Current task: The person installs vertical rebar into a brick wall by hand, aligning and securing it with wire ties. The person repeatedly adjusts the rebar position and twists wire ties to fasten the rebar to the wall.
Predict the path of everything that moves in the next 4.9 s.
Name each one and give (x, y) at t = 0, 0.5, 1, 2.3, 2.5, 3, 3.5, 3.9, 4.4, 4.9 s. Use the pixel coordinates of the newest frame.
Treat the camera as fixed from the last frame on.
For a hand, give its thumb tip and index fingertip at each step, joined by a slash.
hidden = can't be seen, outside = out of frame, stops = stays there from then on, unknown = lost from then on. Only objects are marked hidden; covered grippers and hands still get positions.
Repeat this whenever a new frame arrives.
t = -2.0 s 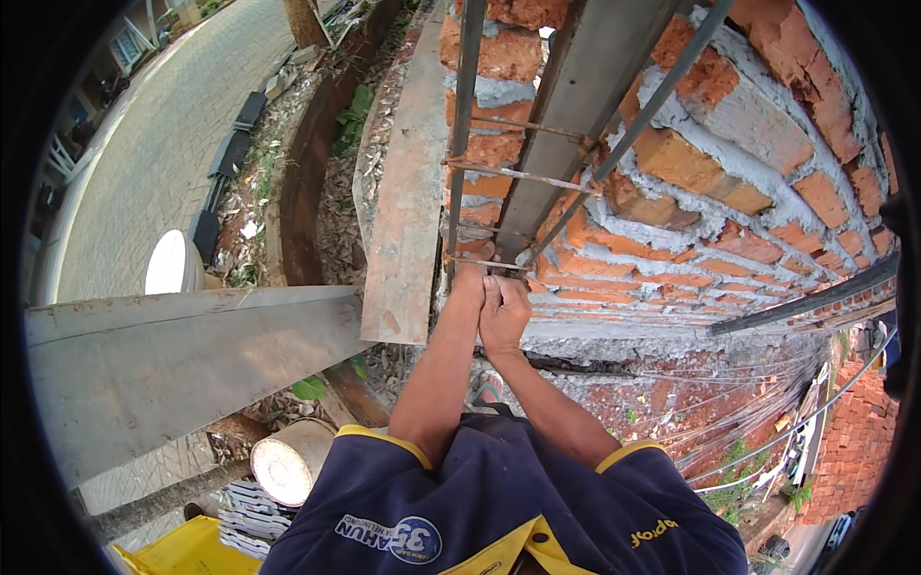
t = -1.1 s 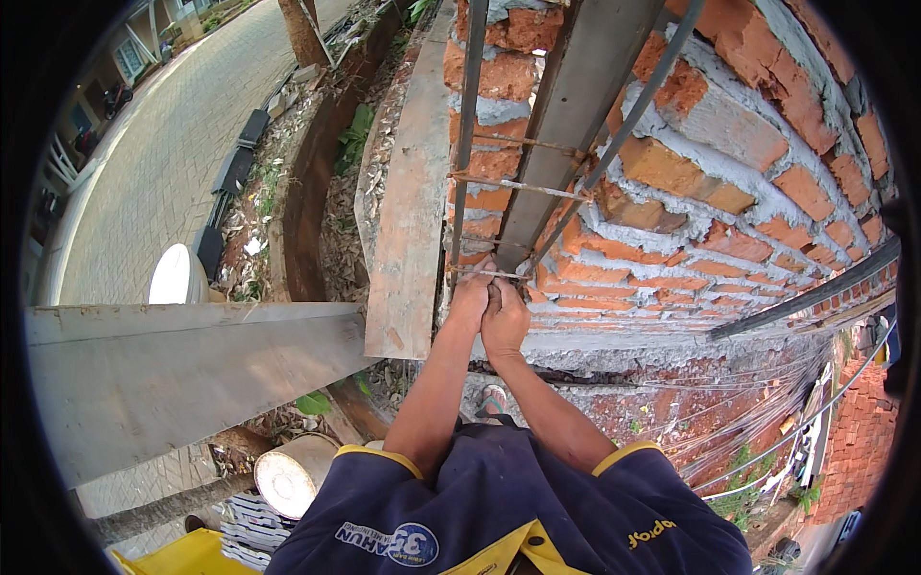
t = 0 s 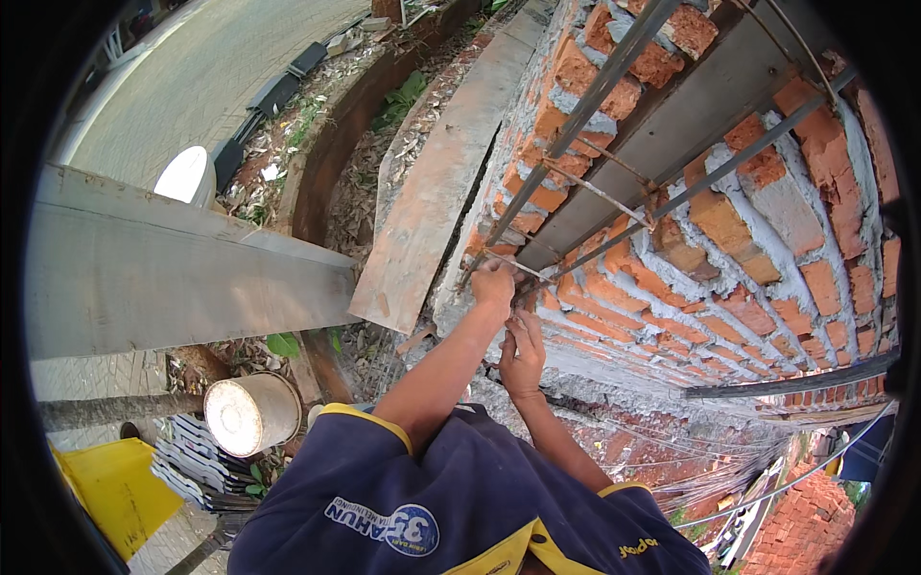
left hand: (509, 265)/(513, 260) (507, 263)/(510, 262) (514, 270)/(515, 271) (518, 267)/(523, 271) (522, 263)/(527, 269) (522, 258)/(528, 271) (522, 255)/(524, 270) (521, 259)/(527, 272) (527, 261)/(533, 273) (528, 267)/(531, 274)
right hand: (510, 334)/(509, 322) (513, 356)/(511, 347) (514, 353)/(511, 345) (520, 360)/(517, 354) stops

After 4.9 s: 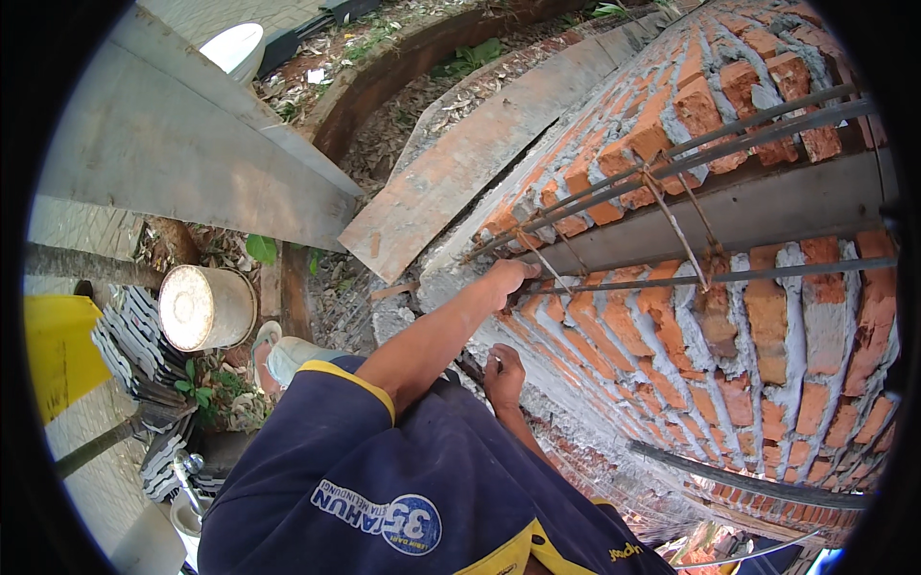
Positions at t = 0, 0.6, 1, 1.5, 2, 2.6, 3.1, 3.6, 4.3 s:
left hand: (540, 266)/(539, 274) (532, 270)/(532, 272) (533, 277)/(532, 269) (535, 280)/(534, 269) (534, 281)/(533, 273) (530, 279)/(534, 267) (533, 280)/(536, 266) (532, 284)/(534, 260) (528, 282)/(533, 254)

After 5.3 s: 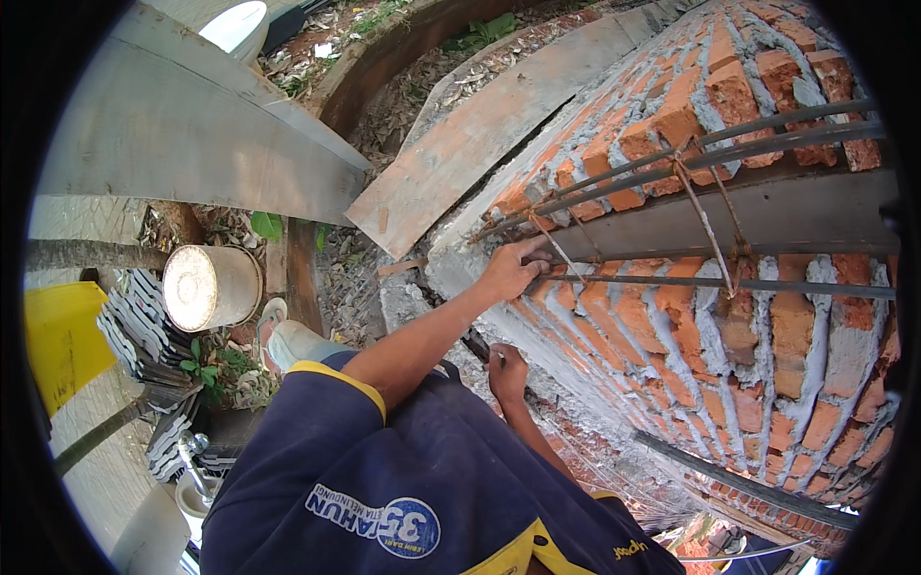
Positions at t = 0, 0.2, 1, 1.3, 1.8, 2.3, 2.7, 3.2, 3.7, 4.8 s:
left hand: (541, 265)/(548, 236) (509, 280)/(511, 254) (445, 257)/(440, 238) (503, 210)/(497, 181) (580, 210)/(578, 194) (565, 206)/(568, 187) (557, 203)/(559, 192) (552, 197)/(552, 197) (553, 201)/(554, 195) (552, 217)/(570, 204)
right hand: (494, 354)/(493, 348) (501, 354)/(500, 348) (496, 380)/(497, 379) (487, 372)/(489, 371) (490, 380)/(495, 379) (492, 369)/(495, 368) (481, 355)/(479, 360) (490, 378)/(489, 379) (497, 356)/(493, 358) (476, 400)/(474, 400)

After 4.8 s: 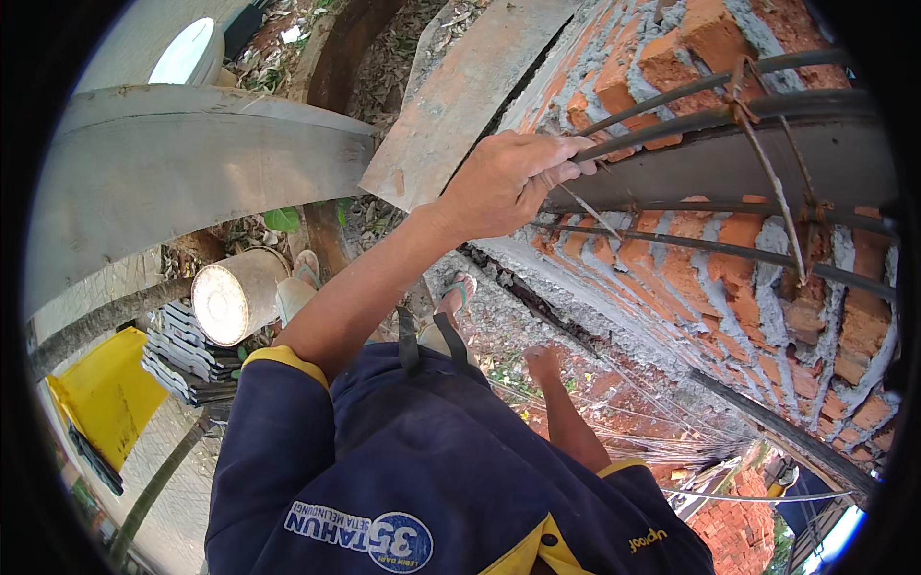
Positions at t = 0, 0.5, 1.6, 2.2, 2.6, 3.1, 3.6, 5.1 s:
thin metal tie wire: hidden hidden hidden hidden hidden (462, 363) (459, 321) hidden
left hand: (570, 167)/(590, 148) (565, 175)/(592, 160) (288, 274)/(288, 261) (281, 280)/(282, 266) (283, 277)/(282, 265) (282, 280)/(281, 267) (282, 282)/(279, 273) unknown
right hand: (527, 352)/(525, 352) (506, 341)/(507, 340) (454, 338)/(457, 340) (450, 345)/(454, 348) (449, 344)/(452, 347) (468, 355)/(470, 355) (476, 314)/(466, 308) (537, 246)/(538, 233)

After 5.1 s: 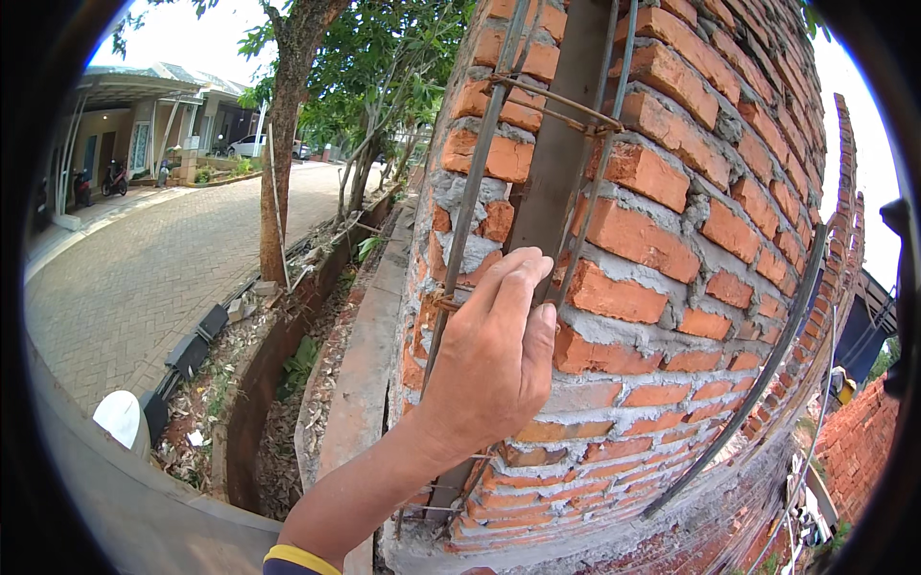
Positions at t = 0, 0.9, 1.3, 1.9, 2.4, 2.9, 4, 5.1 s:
thin metal tie wire: hidden hidden hidden hidden hidden (726, 74) outside outside
left hand: (544, 310)/(538, 264) (602, 224)/(565, 206) (489, 272)/(468, 235) (469, 324)/(431, 278) (465, 324)/(451, 282) (452, 328)/(445, 284) (501, 47)/(504, 14) (562, 10)/(560, 5)
right hand: (453, 550)/(449, 543) (460, 521)/(454, 511) (457, 503)/(449, 493) (462, 515)/(453, 505) outside (738, 92)/(722, 76) outside outside

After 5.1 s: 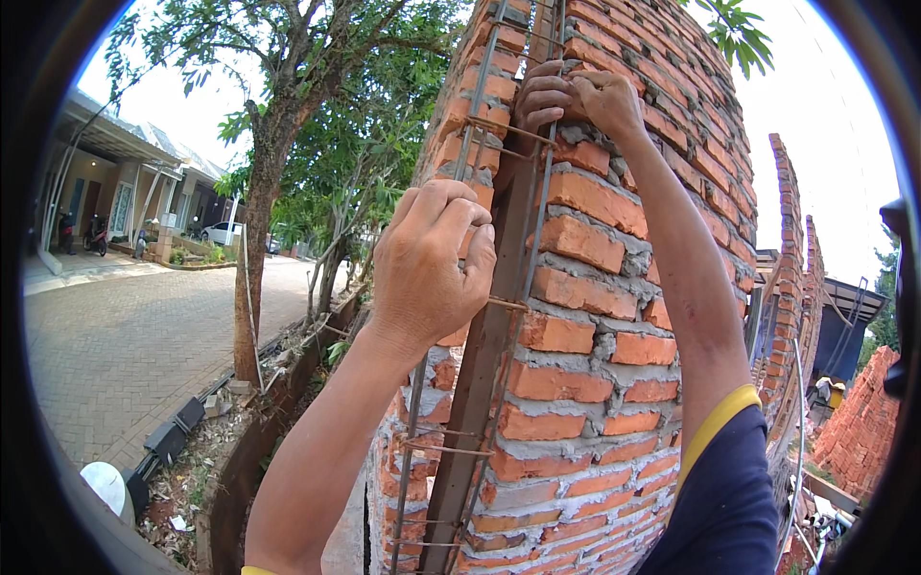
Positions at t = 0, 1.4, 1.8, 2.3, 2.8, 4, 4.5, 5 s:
left hand: (477, 229)/(476, 223) (374, 377)/(370, 369) (364, 397)/(362, 389) (322, 408)/(319, 403) (302, 419)/(300, 413) (303, 517)/(297, 515) outside outside
right hand: (575, 80)/(571, 77) (600, 93)/(600, 84) (574, 62)/(576, 40) (567, 69)/(571, 74) (562, 75)/(546, 86) (662, 182)/(654, 170) (664, 388)/(660, 376) (673, 423)/(670, 414)

